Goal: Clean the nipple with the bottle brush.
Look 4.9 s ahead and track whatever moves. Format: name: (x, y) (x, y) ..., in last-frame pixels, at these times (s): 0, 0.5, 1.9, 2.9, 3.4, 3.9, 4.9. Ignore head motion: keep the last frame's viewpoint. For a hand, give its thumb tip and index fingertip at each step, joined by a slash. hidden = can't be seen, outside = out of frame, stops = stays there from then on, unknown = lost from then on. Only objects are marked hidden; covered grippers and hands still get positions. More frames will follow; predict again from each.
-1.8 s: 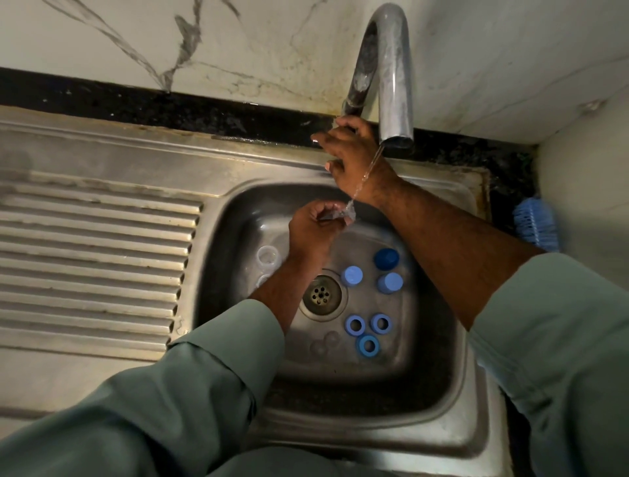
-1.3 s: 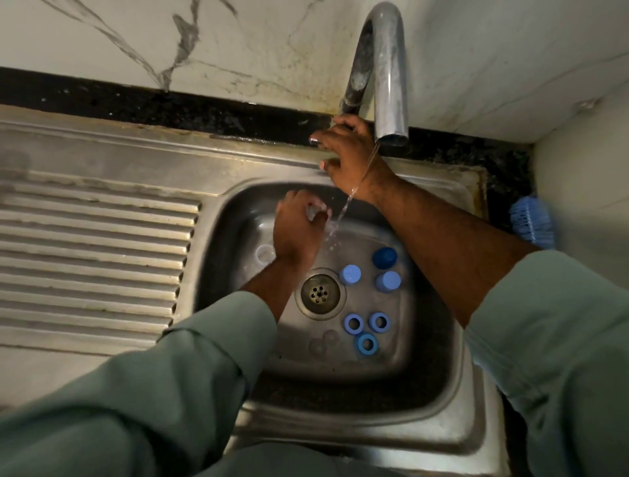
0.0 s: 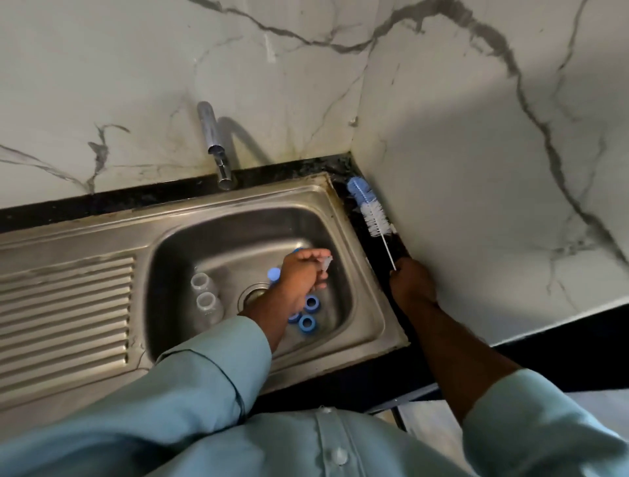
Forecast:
clear bottle nipple: (325, 262) (164, 241) (81, 256) (118, 241) (95, 249) (96, 239) (98, 249)
blue and white bottle brush: (374, 216) (251, 240) (215, 245) (225, 241) (204, 253) (204, 233) (185, 251)
left hand: (319, 263)/(330, 253) (146, 231)/(172, 233) (86, 250)/(100, 248) (125, 232)/(141, 228) (110, 238)/(126, 240) (95, 232)/(118, 232) (97, 242)/(120, 241)
right hand: (395, 270)/(397, 271) (312, 275)/(321, 284) (233, 262)/(240, 270) (281, 251)/(287, 266) (280, 259)/(290, 270) (264, 238)/(284, 260) (263, 246)/(271, 236)

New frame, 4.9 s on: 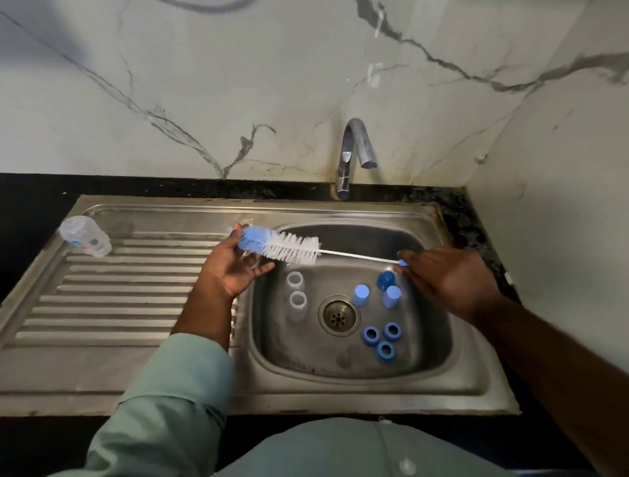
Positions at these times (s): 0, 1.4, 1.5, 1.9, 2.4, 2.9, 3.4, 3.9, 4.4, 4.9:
clear bottle nipple: (239, 230) (242, 217) (238, 211) (247, 230) hidden hidden hidden hidden hidden hidden
blue and white bottle brush: (289, 248) (298, 246) (303, 241) (326, 216) (299, 215) (305, 212) (305, 245) (315, 241) (294, 231) (299, 225)
left hand: (241, 225)/(256, 227) (245, 211)/(265, 215) (241, 203)/(260, 207) (233, 219)/(255, 212) (282, 220)/(310, 214) (309, 225)/(328, 221) (288, 238)/(292, 234) (301, 242)/(303, 241) (287, 244)/(295, 239) (298, 245)/(301, 240)
right hand: (402, 267)/(405, 258) (388, 277)/(406, 295) (395, 282)/(409, 303) (393, 280)/(396, 302) (360, 281)/(361, 287) (359, 287)/(360, 295) (364, 307)/(381, 330) (364, 319)/(354, 305) (348, 304)/(339, 303) (347, 293)/(343, 298)

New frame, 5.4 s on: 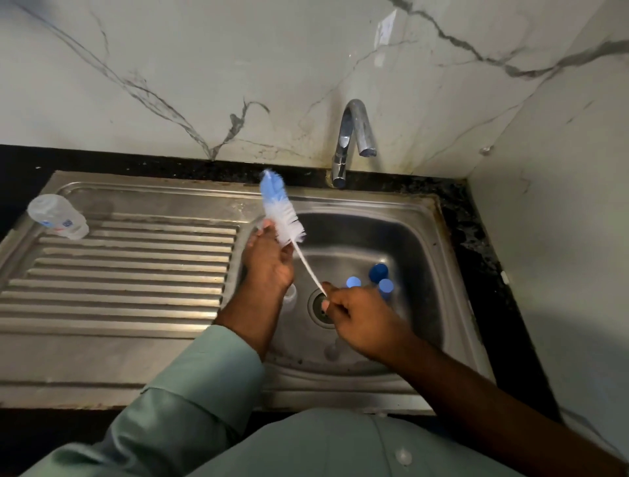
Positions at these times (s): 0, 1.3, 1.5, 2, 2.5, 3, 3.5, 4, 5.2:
blue and white bottle brush: (284, 217) (269, 209) (273, 218) (268, 200) (249, 225) (251, 227) (257, 215) (257, 228) (268, 219)
left hand: (275, 222)/(280, 217) (274, 225)/(280, 223) (262, 219)/(266, 219) (269, 216)/(275, 214) (261, 230)/(269, 221) (251, 214)/(252, 214) (288, 230)/(293, 228) (251, 215)/(259, 212) (293, 235)/(302, 230)
right hand: (325, 299)/(324, 312) (337, 285)/(324, 251) (338, 302)/(322, 270) (335, 291)/(321, 254) (331, 296)/(315, 281) (343, 306)/(340, 321) (339, 288)/(331, 311) (353, 305)/(345, 323) (349, 306)/(346, 319)

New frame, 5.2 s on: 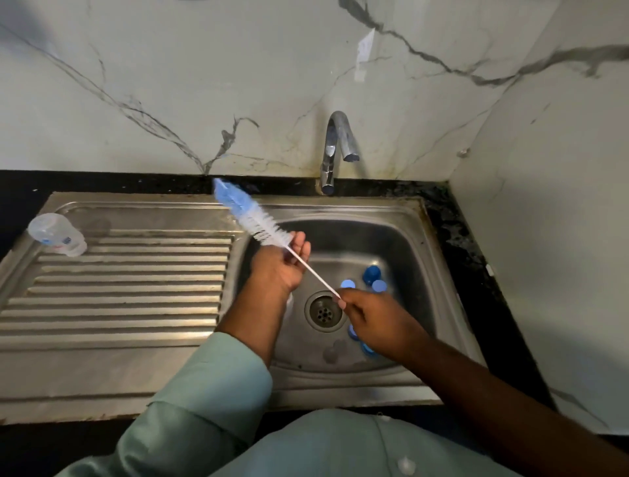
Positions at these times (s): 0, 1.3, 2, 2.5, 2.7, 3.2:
clear bottle nipple: hidden hidden hidden (332, 244) (395, 252) (450, 259)
blue and white bottle brush: (261, 223) (277, 236) (256, 205) (367, 234) (431, 238) (469, 243)
left hand: (287, 239)/(294, 233) (281, 234)/(292, 230) (279, 233)/(285, 230) (334, 240)/(331, 232) (395, 249)/(400, 250) (450, 262)/(444, 261)
right hand: (342, 301)/(341, 314) (375, 304)/(368, 306) (324, 298)/(317, 297) (430, 328)/(425, 320) (477, 328)/(471, 325) (495, 328)/(501, 323)

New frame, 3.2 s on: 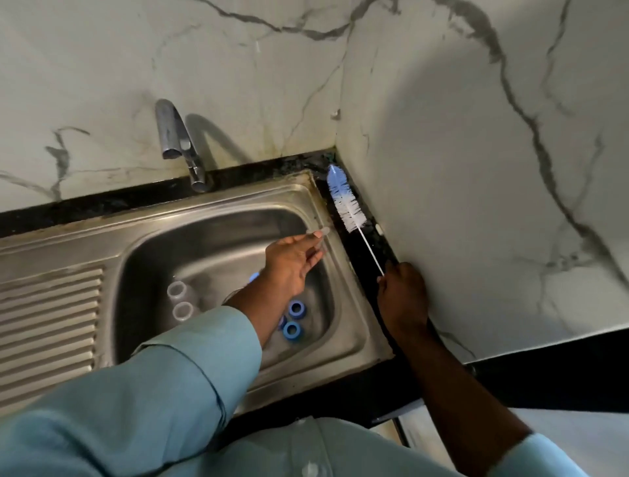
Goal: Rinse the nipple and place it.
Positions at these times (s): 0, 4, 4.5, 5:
clear bottle nipple: (320, 234) (212, 224) stops
blue and white bottle brush: (349, 209) (353, 196) stops
left hand: (322, 237)/(314, 238) (207, 223)/(227, 227) (209, 224)/(225, 230) (220, 230)/(216, 229)

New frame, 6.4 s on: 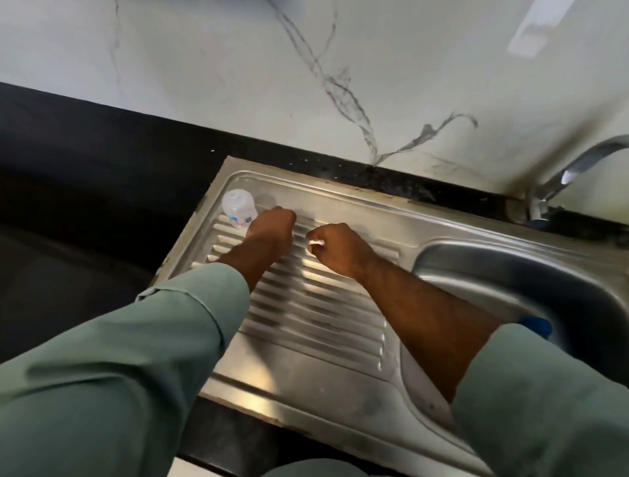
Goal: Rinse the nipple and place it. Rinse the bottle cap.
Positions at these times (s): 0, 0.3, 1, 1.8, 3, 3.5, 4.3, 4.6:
clear bottle nipple: (345, 255) (325, 248) (286, 233) stops
blue bottle ring cap: (526, 417) (526, 417) (526, 417) (526, 417) (509, 292) (523, 289) (513, 281) (526, 281)
chrome faucet lever: hidden hidden hidden hidden (516, 217) (506, 216) stops
left hand: (291, 234)/(291, 221) (301, 231)/(298, 206) (525, 381)/(519, 370) (533, 418)/(551, 412) (502, 280)/(529, 303) (525, 279)/(530, 292) (514, 264)/(522, 283) (524, 272)/(543, 282)
right hand: (311, 247)/(308, 238) (332, 251)/(329, 240) (555, 383)/(539, 365) (576, 393)/(570, 379) (549, 244)/(521, 223) (527, 245)/(511, 209) (523, 247)/(503, 215) (521, 243)/(505, 217)

